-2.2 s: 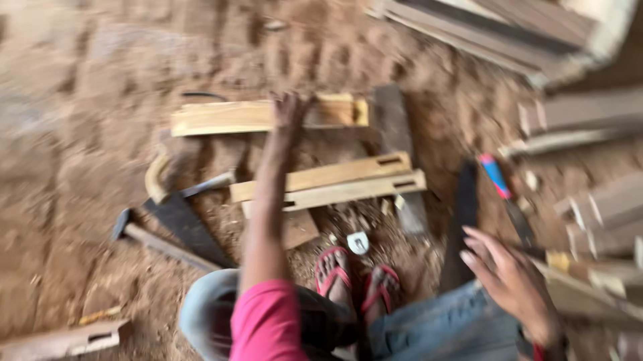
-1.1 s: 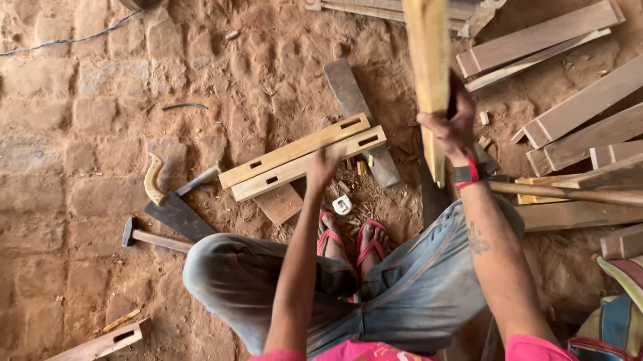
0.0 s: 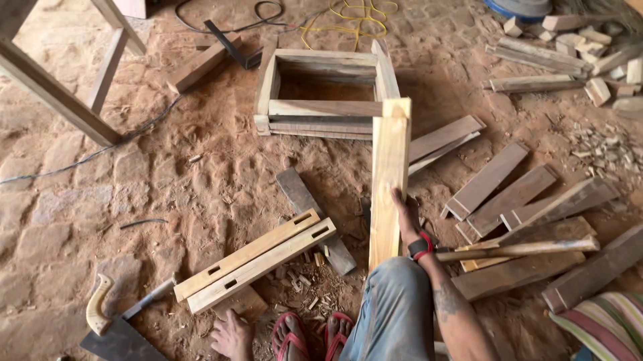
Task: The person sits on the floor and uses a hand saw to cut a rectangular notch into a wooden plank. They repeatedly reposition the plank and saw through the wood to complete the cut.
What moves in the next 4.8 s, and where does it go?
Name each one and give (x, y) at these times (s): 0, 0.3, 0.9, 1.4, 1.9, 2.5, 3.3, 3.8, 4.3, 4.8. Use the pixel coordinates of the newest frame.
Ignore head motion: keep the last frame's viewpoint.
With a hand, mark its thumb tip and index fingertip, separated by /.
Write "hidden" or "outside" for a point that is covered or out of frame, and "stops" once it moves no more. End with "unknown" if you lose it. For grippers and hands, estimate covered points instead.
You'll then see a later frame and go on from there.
yellow wooden planks with tenon ends: (389, 186) (418, 185) (396, 138) (358, 139) (315, 138) (320, 131) (313, 133) (314, 138) (314, 143) (286, 157)
wooden leg with mortise slots: (247, 255) (247, 255) (252, 248) (254, 243) (224, 229) (234, 224) (247, 214) (246, 211) (246, 217) (246, 217)
wooden leg with mortise slots: (262, 266) (264, 266) (264, 259) (260, 247) (234, 217) (251, 215) stops
left hand: (246, 309)/(228, 304) (248, 293)/(230, 277) (264, 281)/(249, 234) (258, 283)/(256, 238) (249, 260)/(220, 240) (253, 256)/(222, 252) (247, 232)/(231, 230) (273, 282)/(238, 262) (237, 312)/(206, 322) (256, 314)/(207, 316)
right hand: (391, 185)/(388, 181) (413, 200)/(409, 208) (392, 167)/(395, 169) (350, 158)/(359, 160) (307, 158)/(313, 159) (311, 151)/(316, 154) (309, 151)/(317, 156) (307, 152)/(315, 152) (308, 154)/(318, 159) (290, 170)/(296, 166)

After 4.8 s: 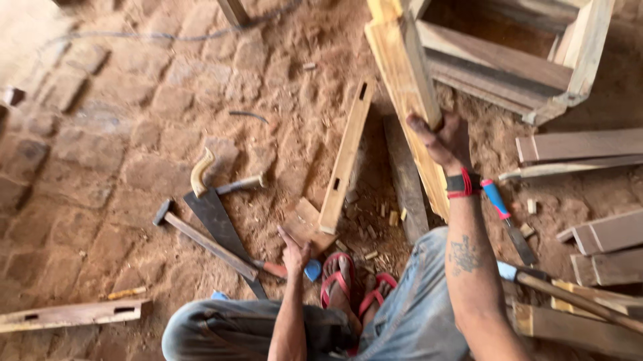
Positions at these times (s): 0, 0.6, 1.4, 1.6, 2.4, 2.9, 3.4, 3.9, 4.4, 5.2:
yellow wooden planks with tenon ends: (412, 100) (415, 108) (418, 122) (420, 122) (410, 118) (413, 165) (419, 166) (408, 160) stops
wooden leg with mortise slots: (347, 155) (347, 155) (327, 151) (331, 155) (342, 144) (352, 154) (353, 154) (356, 150) (359, 149) (353, 154)
long hand saw with white handle: (462, 230) (462, 230) (462, 230) (462, 230) (462, 230) (462, 230) (462, 230) (462, 230) (462, 230) (472, 246)
small flat brown wood block: (306, 227) (320, 224) (315, 223) stops
left hand: (314, 238)/(273, 220) (326, 232)/(288, 223) (308, 214)/(300, 198) (318, 222)/(307, 207) (343, 210)/(324, 189) (351, 216)/(334, 188) (353, 219)/(335, 188) (354, 215)/(333, 187) (356, 220)/(329, 195) (347, 209)/(329, 194)
right hand: (413, 119)/(417, 114) (410, 123)/(421, 121) (413, 125)/(416, 126) (415, 127)/(422, 128) (414, 129)/(411, 117) (393, 138)/(403, 147) (379, 144)/(399, 156) (388, 134)/(397, 120) (481, 237)/(493, 231) (462, 298)/(486, 272)

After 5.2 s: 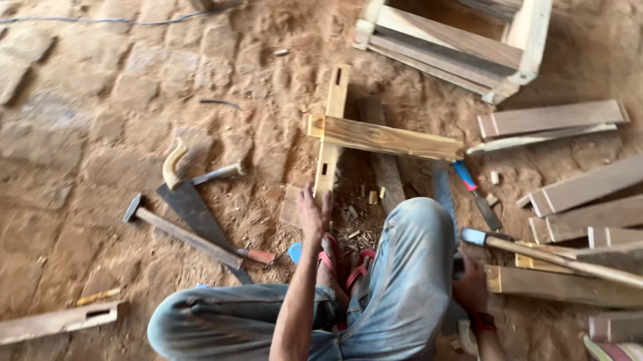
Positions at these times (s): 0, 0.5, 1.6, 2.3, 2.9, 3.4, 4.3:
long hand saw with white handle: (447, 216) (430, 91) (312, 155) (320, 141) (324, 101) (318, 149) (324, 106)
left hand: (329, 190)/(310, 178) (366, 210)/(338, 176) (320, 205)/(306, 184) (323, 206)/(311, 184) (326, 165)/(315, 140) (323, 221)/(307, 194) (326, 165)/(314, 138)
right hand: (441, 266)/(460, 240) (409, 118)/(438, 72) (324, 142)/(326, 98) (322, 137)/(324, 102) stops

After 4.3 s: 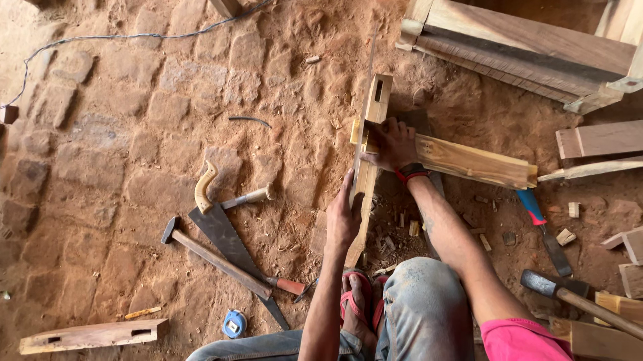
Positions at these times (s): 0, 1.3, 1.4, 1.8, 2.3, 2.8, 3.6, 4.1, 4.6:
long hand saw with white handle: (362, 130) (362, 130) (363, 118) (356, 191) (354, 183) (355, 174) (344, 218) (346, 204) (364, 118)
left hand: (363, 195)/(350, 167) (363, 193)/(349, 164) (362, 179)/(352, 151) (355, 278)/(343, 249) (355, 262)/(340, 231) (356, 244)/(342, 217) (341, 285)/(331, 260) (347, 281)/(331, 251) (363, 180)/(352, 152)

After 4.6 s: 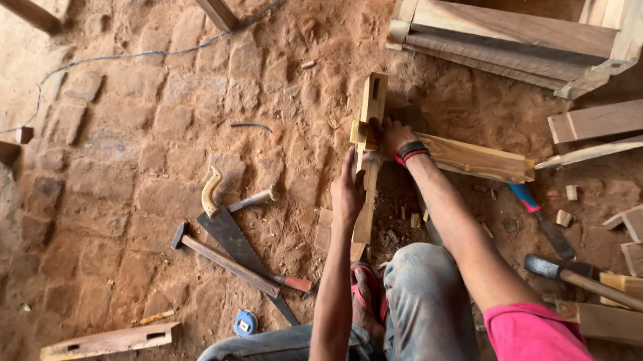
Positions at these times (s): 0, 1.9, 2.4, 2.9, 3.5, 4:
long hand saw with white handle: (360, 115) (347, 204) (345, 226) (356, 124) (354, 207) (355, 170)
left hand: (362, 175)/(350, 149) (346, 278)/(335, 254) (341, 300)/(333, 275) (361, 182)/(350, 156) (358, 286)/(344, 259) (360, 237)/(347, 207)

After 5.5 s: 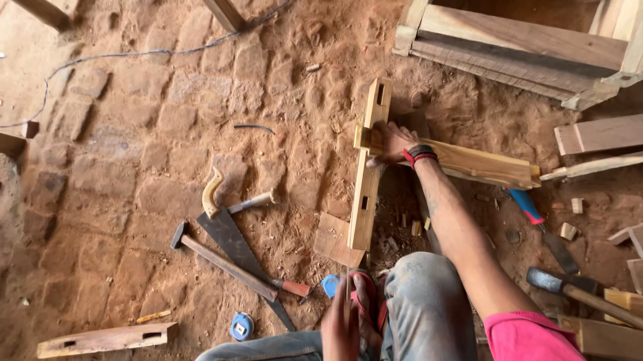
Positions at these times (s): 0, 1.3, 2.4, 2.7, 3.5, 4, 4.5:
yellow wooden planks with tenon ends: (448, 159) (449, 159) (450, 161) (451, 158) (452, 156) (451, 159) (453, 178)
long hand saw with white handle: (354, 221) (365, 129) (356, 208) (367, 116) (367, 139) (350, 223) (356, 217)
left hand: (353, 295)/(342, 267) (364, 196)/(354, 164) (355, 293)/(343, 267) (369, 176)/(358, 149) (367, 202)/(359, 177) (352, 293)/(339, 271) (353, 326)/(339, 293)
right hand: (364, 167)/(374, 121) (368, 165)/(373, 125) (369, 168)/(374, 125) (368, 166)/(369, 120) (371, 164)/(372, 121) (369, 161)/(376, 117) (373, 172)/(382, 143)

